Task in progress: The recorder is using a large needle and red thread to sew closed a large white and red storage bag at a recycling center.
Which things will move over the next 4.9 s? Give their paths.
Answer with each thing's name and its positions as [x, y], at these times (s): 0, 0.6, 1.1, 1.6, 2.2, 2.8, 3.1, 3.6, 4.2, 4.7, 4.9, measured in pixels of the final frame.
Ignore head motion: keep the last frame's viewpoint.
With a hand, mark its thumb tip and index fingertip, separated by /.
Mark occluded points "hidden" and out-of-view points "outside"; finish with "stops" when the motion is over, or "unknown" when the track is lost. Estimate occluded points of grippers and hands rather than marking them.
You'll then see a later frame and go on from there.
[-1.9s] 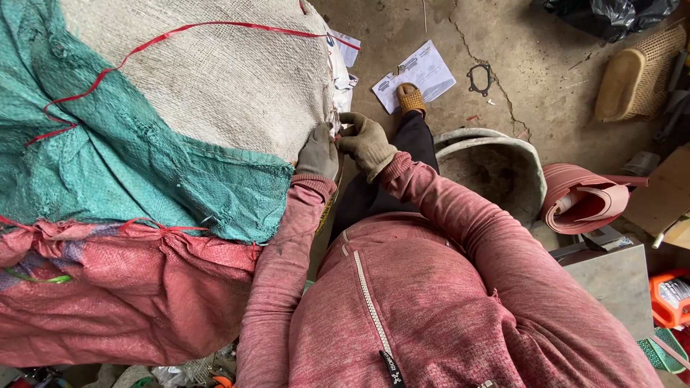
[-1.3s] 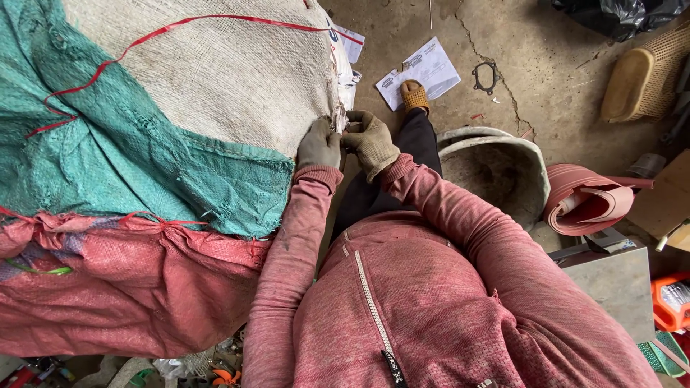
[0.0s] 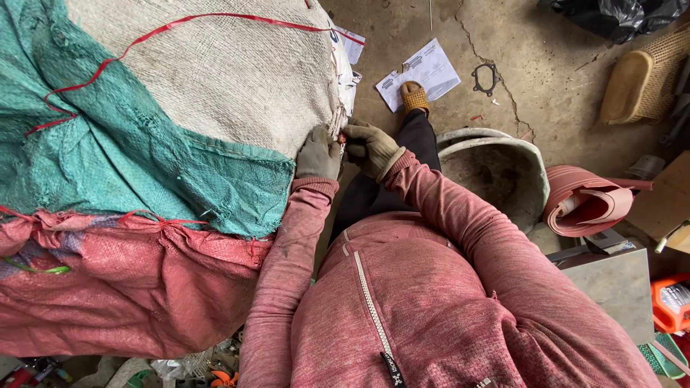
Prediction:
large metal needle: [431, 16] [431, 16] [431, 16] [431, 16] [431, 16] [428, 16] [432, 24] [429, 23] [423, 19] [369, 132] [349, 161]
left hand: [337, 143]/[322, 130] [336, 142]/[329, 129] [338, 170]/[336, 160] [408, 111]/[401, 101] [425, 22]/[422, 21] [425, 30]/[422, 26] [432, 36]/[428, 35] [442, 51]/[445, 54] [436, 40]/[439, 25] [380, 150]/[374, 136] [341, 197]/[339, 184]
right hand: [345, 128]/[338, 124] [350, 129]/[341, 132] [439, 95]/[433, 87] [515, 48]/[518, 44] [457, 12]/[454, 17] outside/[448, 4] [454, 7]/[450, 14] [449, 11]/[442, 18] outside/[401, 3] [355, 134]/[350, 140] [324, 206]/[323, 212]

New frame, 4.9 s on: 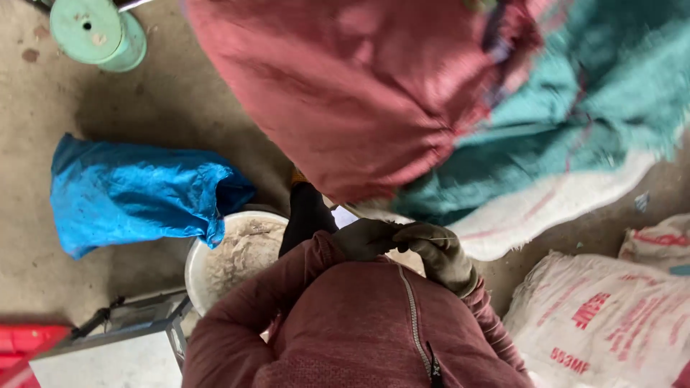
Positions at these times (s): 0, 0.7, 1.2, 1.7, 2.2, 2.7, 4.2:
large metal needle: [424, 255] [370, 183] [397, 55] outside outside outside hidden
left hand: [394, 241]/[403, 238] [328, 180]/[343, 174] outside outside outside outside outside
right hand: [416, 245]/[405, 237] [403, 179]/[393, 167] [409, 14]/[391, 24] outside outside outside outside

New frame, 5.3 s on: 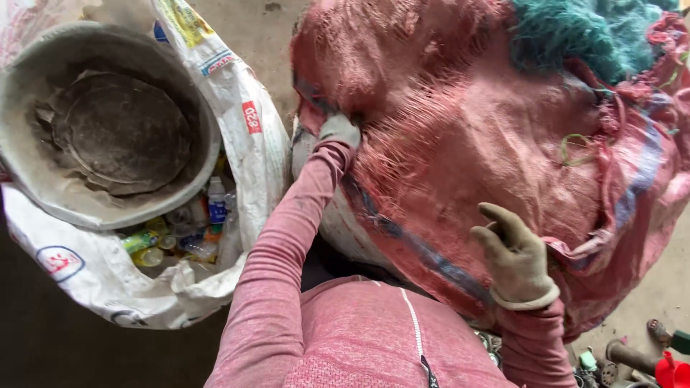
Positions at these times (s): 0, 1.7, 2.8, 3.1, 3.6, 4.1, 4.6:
red plastic thread: hidden [267, 50] [267, 50] [267, 50] [251, 59] [221, 50] [184, 84]
frayed pink woven sack cover: [474, 140] [580, 127] [471, 156] [465, 159] [448, 138] [437, 131] [466, 147]
left hand: [353, 119]/[338, 118] [479, 129]/[488, 124] [360, 146]/[363, 139] [361, 157]/[358, 157] [335, 132]/[328, 115] [283, 175]/[286, 165] [263, 136]/[265, 134]
right hand: [472, 235]/[481, 208] [476, 193]/[455, 152] [434, 272]/[435, 248] [493, 275]/[489, 252] [490, 283]/[487, 254] [620, 308]/[613, 276] [369, 162]/[353, 142]

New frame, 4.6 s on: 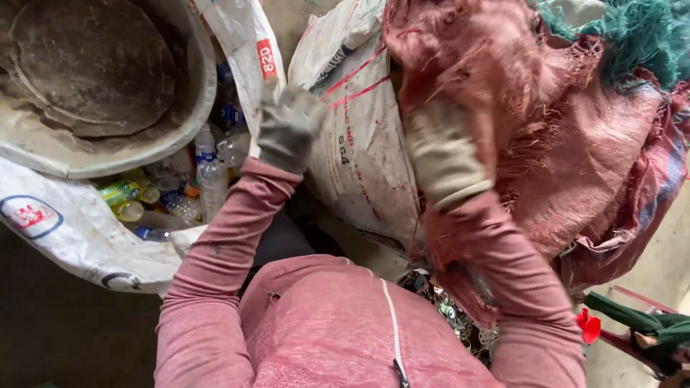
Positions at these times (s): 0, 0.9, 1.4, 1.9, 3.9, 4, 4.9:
large metal needle: hidden hidden [538, 214] hidden hidden hidden outside
red plastic thread: [350, 88] [434, 118] [376, 193] [408, 334] hidden [583, 205] [630, 344]
frayed pink woven sack cover: [523, 145] [536, 148] [531, 182] stops
left hand: [324, 115]/[327, 113] [417, 162]/[404, 163] [334, 186]/[356, 207] [363, 233]/[356, 232] [378, 237]/[399, 220] [395, 238]/[418, 223] [361, 180]/[342, 152]
right hand: [425, 152]/[408, 126] [489, 124]/[498, 106] [564, 239]/[561, 171] [390, 225]/[374, 198] unknown

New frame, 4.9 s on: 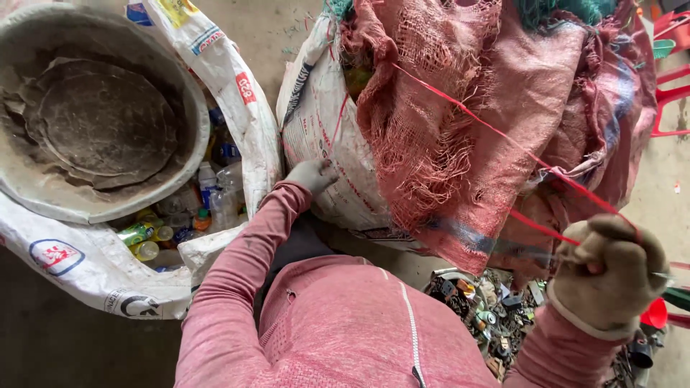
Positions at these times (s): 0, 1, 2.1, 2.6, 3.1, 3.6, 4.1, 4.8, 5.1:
large metal needle: [604, 265] hidden hidden [581, 253] [439, 108] [356, 45] [363, 95] [261, 19] outside
red plastic thread: [517, 145] [643, 142] [496, 206] [417, 190] [406, 163] [390, 100] [355, 48] [372, 93] [400, 50]
frayed pink woven sack cover: [491, 124] [503, 96] [490, 116] stops
left hand: [337, 160]/[315, 139] [403, 140]/[410, 130] [466, 183]/[497, 146] [422, 191]/[432, 180] [404, 150]/[401, 143] [347, 73]/[347, 81] [366, 113]/[353, 116] [324, 121]/[319, 124] [274, 21]/[277, 9]
right hand: [616, 246]/[588, 237] [593, 164]/[591, 162] [535, 235]/[519, 227] [677, 255]/[648, 247] [507, 66]/[492, 47] [381, 99]/[428, 43] [388, 12]/outside outside [403, 49]/[393, 57]

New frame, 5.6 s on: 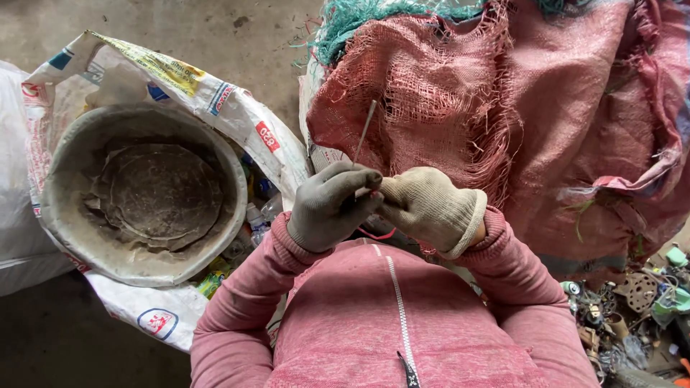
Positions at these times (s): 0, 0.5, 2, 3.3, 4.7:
large metal needle: [365, 130] hidden hidden [343, 147] [382, 208]
red plastic thread: [376, 232] [371, 210] [374, 189] [357, 190] [365, 215]
left hand: [374, 193]/[373, 176] [330, 177]/[327, 166] [321, 193]/[309, 180] [358, 198]/[355, 173] [357, 220]/[362, 201]
right hand: [370, 209]/[371, 202] [443, 175]/[467, 124] [382, 196]/[384, 144] [362, 223]/[378, 180] [393, 210]/[415, 148]

